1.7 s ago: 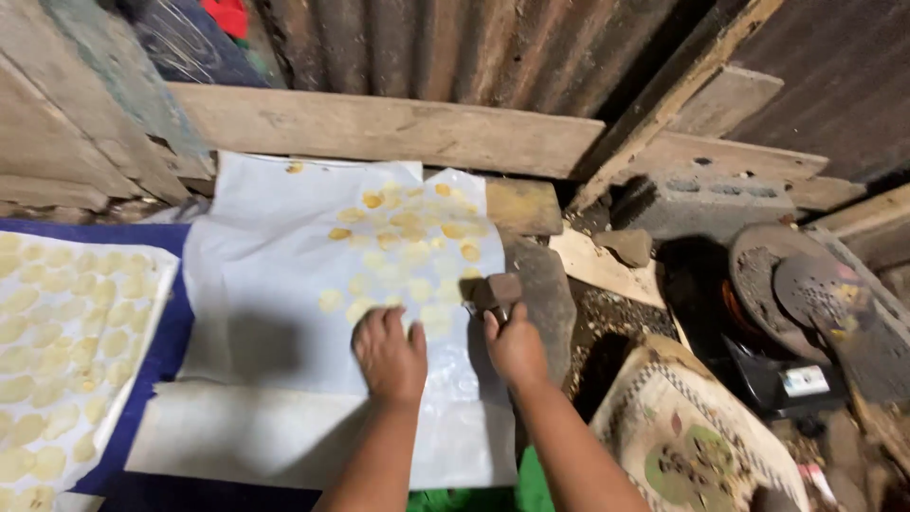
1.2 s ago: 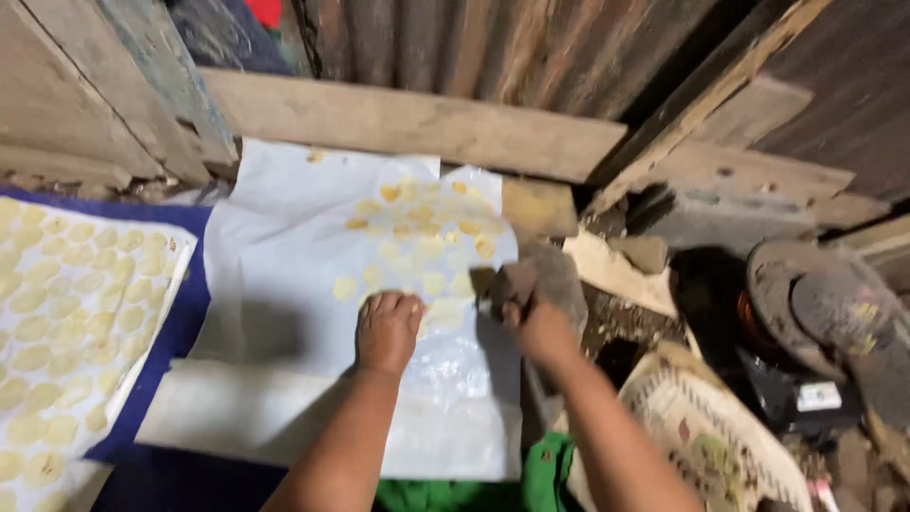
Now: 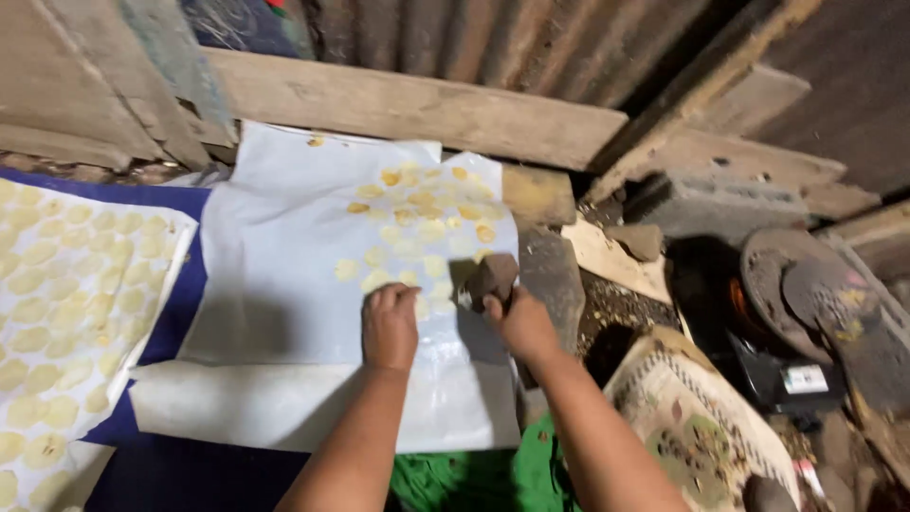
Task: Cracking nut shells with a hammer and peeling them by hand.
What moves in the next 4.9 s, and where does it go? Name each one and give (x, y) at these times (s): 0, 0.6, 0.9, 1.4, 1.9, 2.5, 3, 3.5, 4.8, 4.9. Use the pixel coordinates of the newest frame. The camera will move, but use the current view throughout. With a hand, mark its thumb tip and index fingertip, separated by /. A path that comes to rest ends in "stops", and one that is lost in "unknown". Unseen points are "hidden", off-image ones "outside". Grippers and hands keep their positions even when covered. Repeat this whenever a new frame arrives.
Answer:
short-handled metal hammer: (495, 282) (501, 294) (542, 287) (495, 307) (482, 303) (465, 291) (461, 319) (496, 347) (468, 291) (478, 267)
white plastic sheet with flattened chips: (355, 306) (355, 306) (355, 306) (355, 306) (355, 306) (355, 306) (358, 299) (377, 302) (361, 296) (361, 296)
left hand: (418, 306)/(420, 293) (435, 304)/(443, 292) (453, 319)/(452, 298) (399, 324)/(401, 314) (434, 324)/(433, 307) (375, 305)/(380, 281) (392, 301)/(398, 266) (428, 301)/(436, 290) (415, 311)/(406, 305) (413, 303)/(408, 301)
right hand: (491, 298)/(514, 297) (492, 307)/(516, 304) (515, 318)/(538, 324) (474, 334)/(502, 329) (478, 324)/(501, 323) (458, 314)/(483, 311) (449, 337)/(476, 333) (482, 365)/(508, 363) (458, 313)/(481, 315) (463, 296)/(487, 293)

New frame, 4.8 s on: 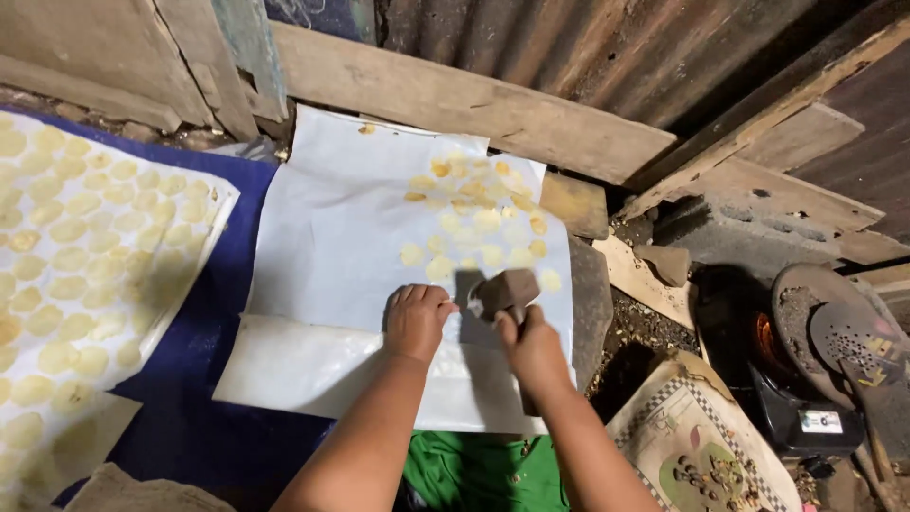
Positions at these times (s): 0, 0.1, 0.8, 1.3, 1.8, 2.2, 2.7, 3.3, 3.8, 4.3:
short-handled metal hammer: (508, 296) (526, 274) (473, 294) (471, 281) (461, 287) (461, 289) (462, 306) stops
round dark pounding stone: hidden hidden hidden hidden hidden hidden hidden outside outside (826, 510)
left hand: (454, 309)/(445, 302) (450, 301)/(446, 299) (427, 319)/(431, 313) (418, 299)/(419, 294) (413, 300)/(405, 277) (410, 297)/(407, 279) (398, 301)/(406, 287) (698, 461)/(711, 454) (755, 500)/(763, 492) (755, 507)/(765, 481)
right hand: (500, 316)/(521, 321) (513, 301)/(534, 300) (469, 307)/(495, 307) (464, 302)/(485, 306) (454, 307)/(479, 308) (455, 310)/(478, 309) (606, 386)/(600, 374) outside/(778, 499) outside (786, 504)/(791, 491)

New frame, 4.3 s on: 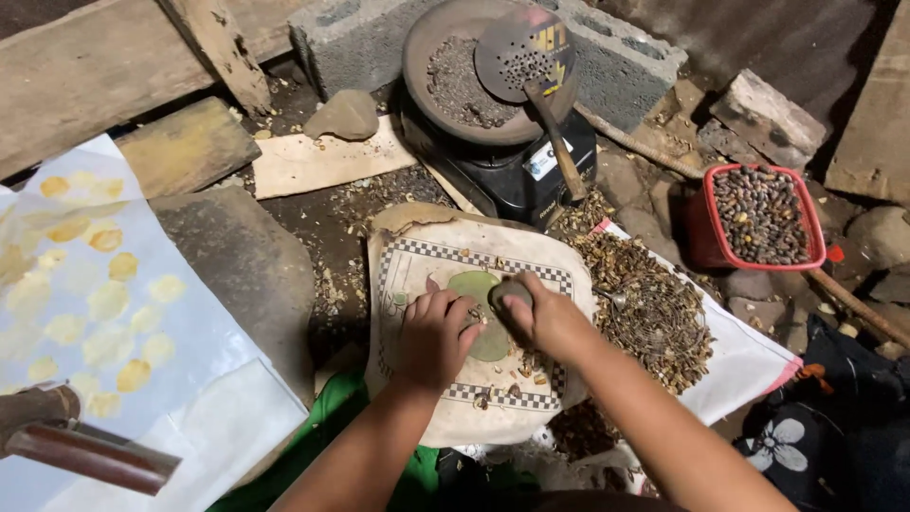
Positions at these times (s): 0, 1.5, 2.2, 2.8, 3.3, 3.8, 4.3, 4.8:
round dark pounding stone: (509, 297) (472, 303) (487, 313) (482, 285) (488, 290) (480, 282) (470, 290) (460, 286)
left hand: (481, 332)/(472, 303) (461, 328)/(446, 293) (454, 303)/(453, 293) (439, 316)/(437, 291) (460, 313)/(458, 298) (439, 320)/(446, 301) (456, 321)/(451, 302) (429, 311)/(435, 294)
right hand: (506, 301)/(515, 277) (479, 322)/(480, 287) (489, 321)/(490, 292) (480, 285)/(491, 260) (488, 312)/(486, 278) (480, 289)/(491, 265) (470, 312)/(474, 279) (467, 310)/(474, 284)

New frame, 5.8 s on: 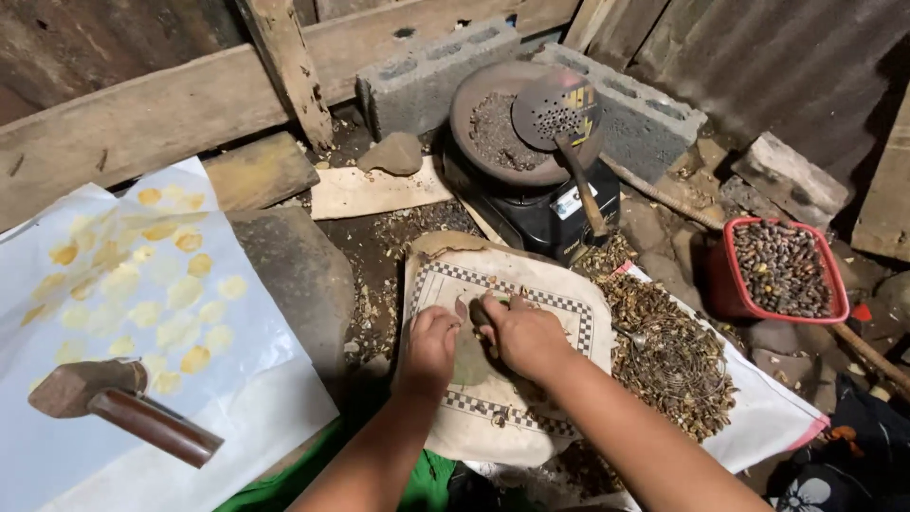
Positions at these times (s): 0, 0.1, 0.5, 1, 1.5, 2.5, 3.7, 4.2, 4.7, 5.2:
round dark pounding stone: (485, 310) (493, 330) (478, 319) (498, 311) (485, 314) (528, 293) stops
second handful of pale nut kernels: (504, 351) (504, 351) (504, 351) (504, 351) (504, 351) (504, 351) (509, 361) (466, 366) (484, 386) (454, 364)
left hand: (452, 334)/(456, 320) (459, 325)/(462, 313) (444, 330)/(450, 312) (466, 330)/(469, 305) (465, 338)/(462, 314) (467, 318)/(467, 313) (467, 329)/(473, 332) (454, 339)/(472, 349) (477, 358)/(489, 360) (450, 339)/(476, 334)
right hand: (485, 325)/(488, 304) (494, 336)/(498, 317) (475, 332)/(474, 303) (496, 321)/(504, 297) (486, 316)/(494, 291) (539, 359)/(539, 347) (512, 367)/(511, 358) (506, 373)/(494, 357) (585, 198)/(590, 202) (612, 198)/(608, 192)

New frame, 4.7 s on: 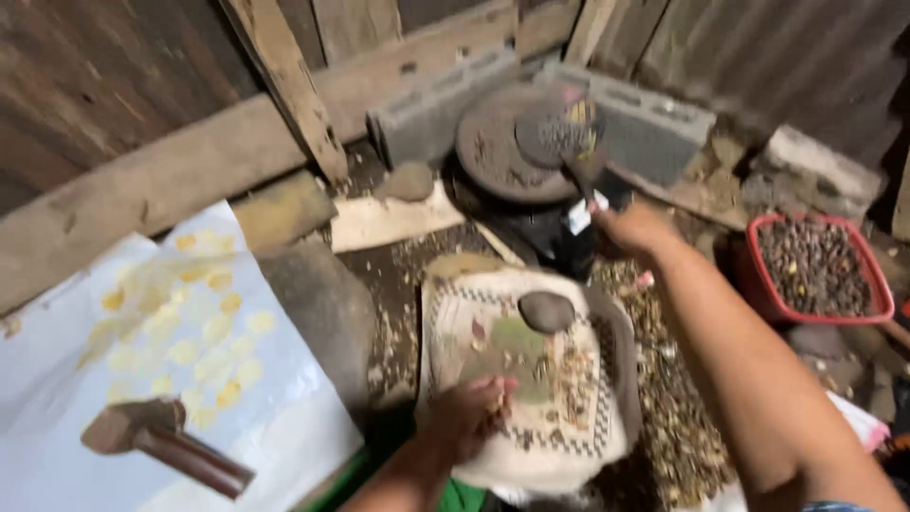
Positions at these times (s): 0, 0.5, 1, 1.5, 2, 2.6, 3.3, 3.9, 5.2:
short-handled metal hammer: (156, 438) (156, 438) (156, 438) (156, 438) (156, 438) (125, 387) (128, 423) (72, 443) (90, 437)
perforated metal skimmer with wooden handle: (564, 148) (565, 161) (539, 124) (538, 158) (521, 155) stops
second handful of pale nut kernels: (496, 405) (464, 387) (471, 400) (443, 414) (79, 428) hidden hidden hidden hidden
left hand: (498, 376)/(510, 378) (468, 359)/(493, 353) (467, 370)/(485, 377) (454, 378)/(465, 388) (90, 403)/(105, 392) (79, 431)/(92, 435) (67, 492)/(65, 486) (69, 502)/(46, 495) outside
right hand: (594, 209)/(600, 213) (622, 208)/(617, 201) (609, 228)/(610, 193) (591, 214)/(604, 204) (238, 406)/(264, 387) (117, 414)/(150, 383) (128, 450)/(162, 424) (68, 480)/(112, 449) (93, 474)/(133, 441)

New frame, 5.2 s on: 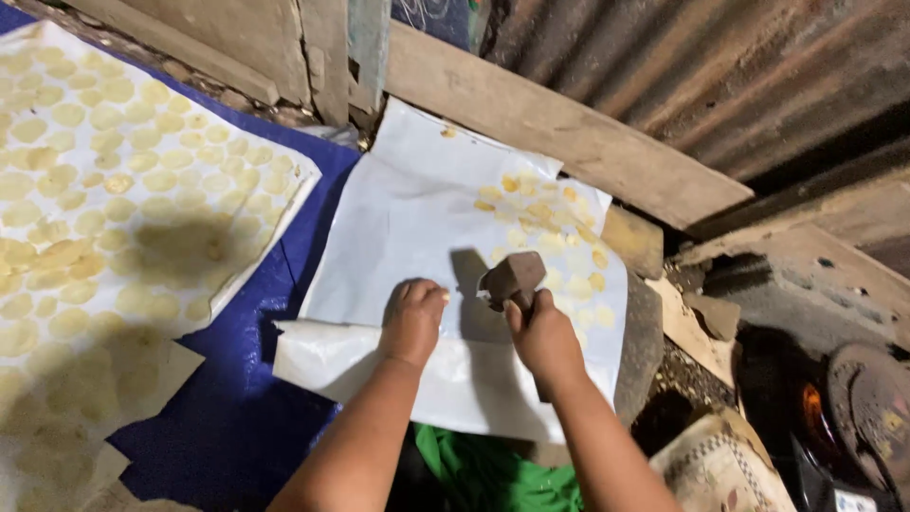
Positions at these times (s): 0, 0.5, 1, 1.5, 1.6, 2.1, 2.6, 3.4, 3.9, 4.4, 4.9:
short-handled metal hammer: (516, 282) (559, 231) (500, 248) (504, 260) (481, 265) (489, 259) (513, 312) (464, 239) (459, 254) stops
left hand: (445, 297)/(447, 286) (463, 291)/(459, 286) (438, 271)/(440, 258) (435, 281)/(435, 261) (429, 291)/(419, 270) (466, 329)/(447, 301) (443, 285)/(447, 278) (429, 273)/(431, 269) (422, 274)/(420, 252) (422, 279)/(406, 256) (430, 291)/(430, 275)
right hand: (506, 309)/(531, 312) (530, 267)/(550, 263) (488, 273)/(512, 277) (495, 286)/(508, 282) (481, 287)/(496, 285) (485, 273)/(509, 275) (504, 333)/(530, 332) (463, 252)/(487, 255) (457, 273)/(481, 275) (453, 273)/(479, 270) (457, 267)/(480, 271)

